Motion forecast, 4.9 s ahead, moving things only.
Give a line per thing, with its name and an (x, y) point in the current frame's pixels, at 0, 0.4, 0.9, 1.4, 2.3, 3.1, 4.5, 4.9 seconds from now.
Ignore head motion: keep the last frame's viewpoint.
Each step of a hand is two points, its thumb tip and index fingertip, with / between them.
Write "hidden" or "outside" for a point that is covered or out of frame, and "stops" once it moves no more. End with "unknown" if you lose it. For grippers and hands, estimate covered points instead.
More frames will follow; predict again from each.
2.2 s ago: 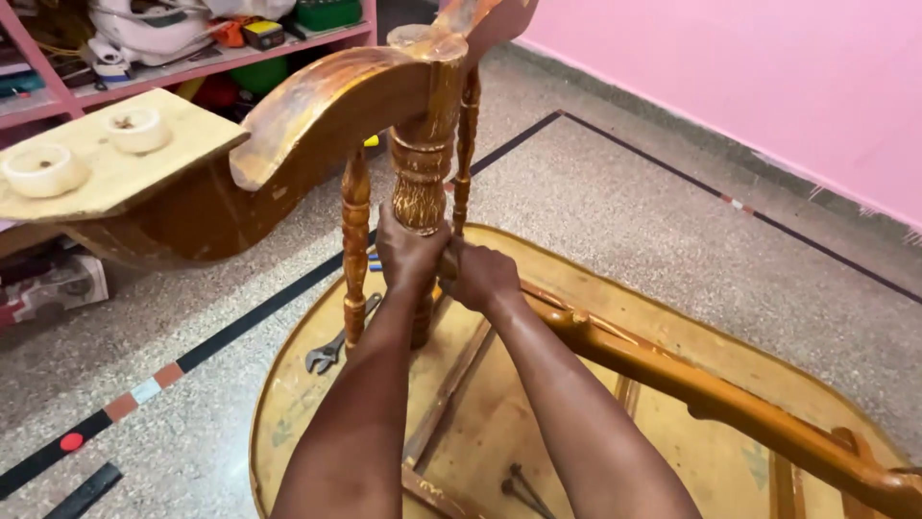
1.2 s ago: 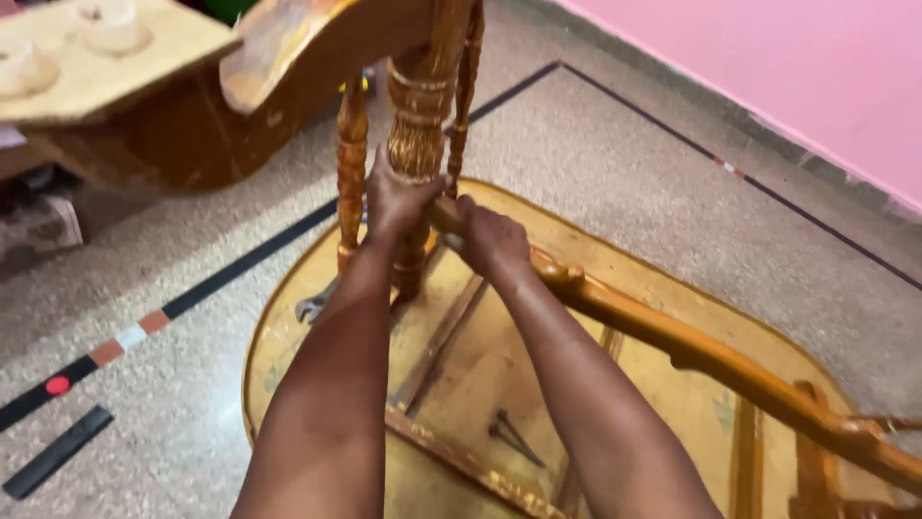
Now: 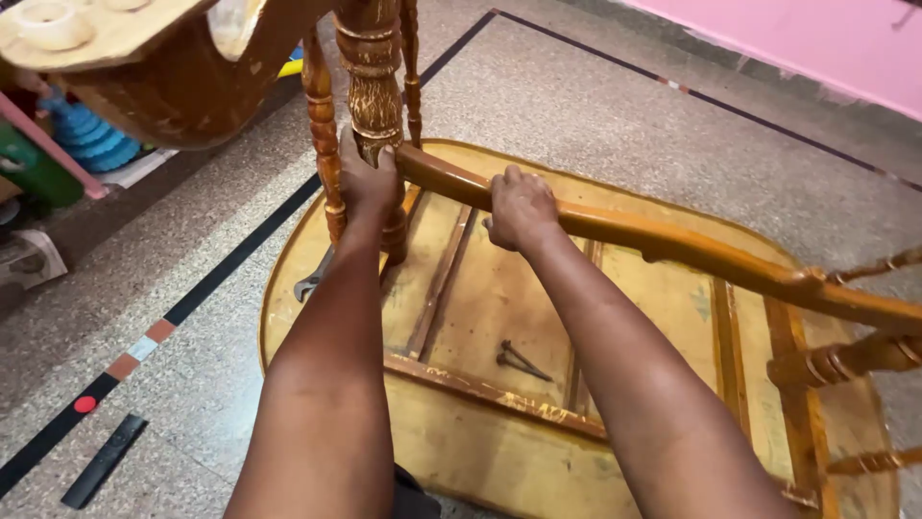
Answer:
left hand: (387, 147)/(341, 124) (403, 112)/(334, 93) (409, 78)/(351, 63) (419, 85)/(340, 64) (410, 81)/(362, 56) (405, 90)/(360, 60) (372, 116)/(361, 125) (418, 190)/(371, 149)
right hand: (483, 221)/(501, 187) (490, 221)/(509, 195) (490, 217)/(513, 194) (402, 193)/(423, 160) (398, 179)/(398, 165) (402, 180)/(411, 153) (526, 367)/(527, 365) (462, 284)/(462, 267)

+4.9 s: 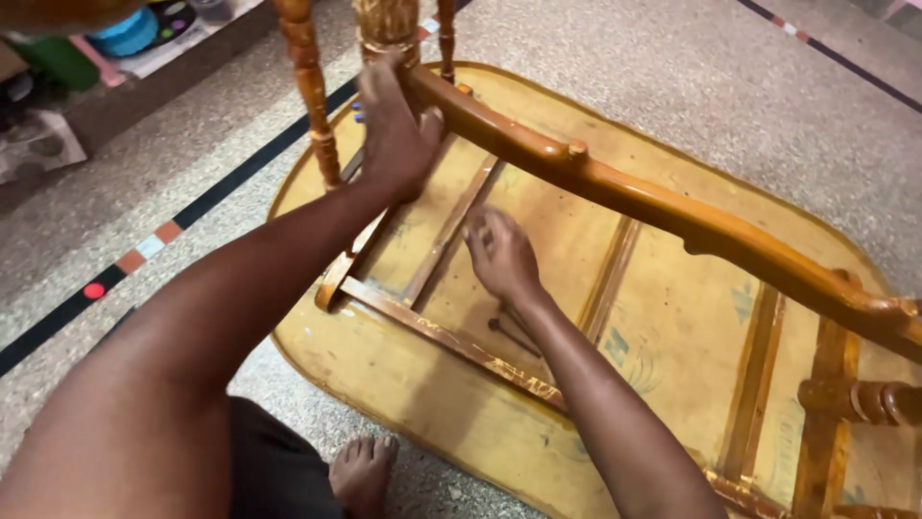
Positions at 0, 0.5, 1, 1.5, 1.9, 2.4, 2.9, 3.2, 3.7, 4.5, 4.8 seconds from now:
adjustable metal wrench: (346, 170) (346, 170) (330, 181) (272, 238) (419, 148) (513, 138) (502, 101) (472, 73) (450, 65) (486, 72) (466, 74)
left hand: (437, 117)/(389, 57) (338, 221)/(340, 227) (322, 233)/(318, 204) (243, 219)/(241, 212) (408, 110)/(416, 97) (377, 49)/(372, 84) (474, 61)/(371, 65) (470, 65)/(378, 74) (469, 71)/(374, 73) (477, 81)/(388, 87) (473, 62)/(379, 71)
right hand: (469, 232)/(473, 213) (399, 161)/(394, 133) (403, 222)/(403, 203) (416, 236)/(417, 218) (411, 180)/(425, 156) (508, 171)/(499, 153) (495, 111)/(478, 92) (469, 74)/(451, 71) (446, 72)/(436, 69) (463, 65)/(449, 60) (454, 63)/(447, 69)

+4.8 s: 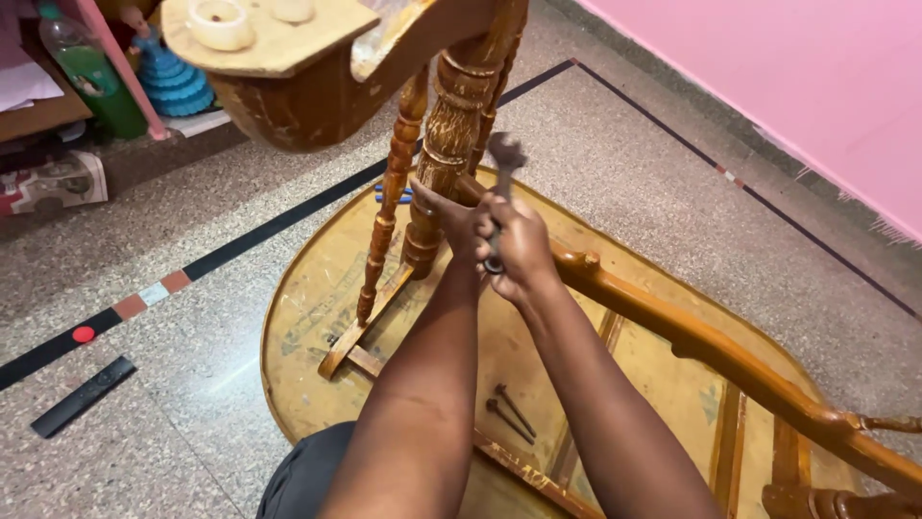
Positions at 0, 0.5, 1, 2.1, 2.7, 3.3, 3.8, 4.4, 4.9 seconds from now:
adjustable metal wrench: (500, 202) (492, 201) (483, 198) (498, 197) (550, 290) (528, 371) (544, 406) (532, 394) (530, 401)
left hand: (499, 188)/(413, 182) (504, 190)/(424, 182) (507, 193)/(428, 185) (497, 192)/(412, 186) (498, 193)/(407, 195) (494, 202)/(411, 213) (493, 206)/(412, 214) (496, 208)/(412, 205) (472, 169)/(399, 143)
right hand: (495, 195)/(487, 198) (483, 197)/(479, 200) (474, 189)/(467, 189) (487, 192)/(479, 201) (539, 292)/(525, 295) (521, 378)/(522, 380) (537, 414)/(548, 407) (522, 389)/(526, 377) (528, 292)/(528, 277)

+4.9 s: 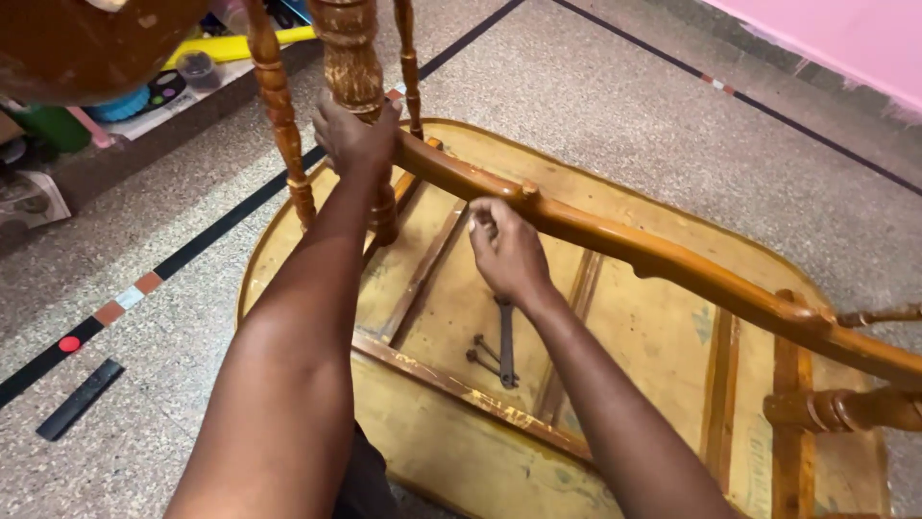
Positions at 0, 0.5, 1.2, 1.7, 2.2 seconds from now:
left hand: (401, 104)/(320, 88) (410, 80)/(345, 67) (403, 93)/(329, 55) (397, 96)/(335, 56) (397, 102)/(341, 65)
right hand: (474, 223)/(476, 208) (395, 159)/(412, 96) (382, 154)/(394, 129) (388, 156)/(400, 141) (377, 169)/(389, 138)

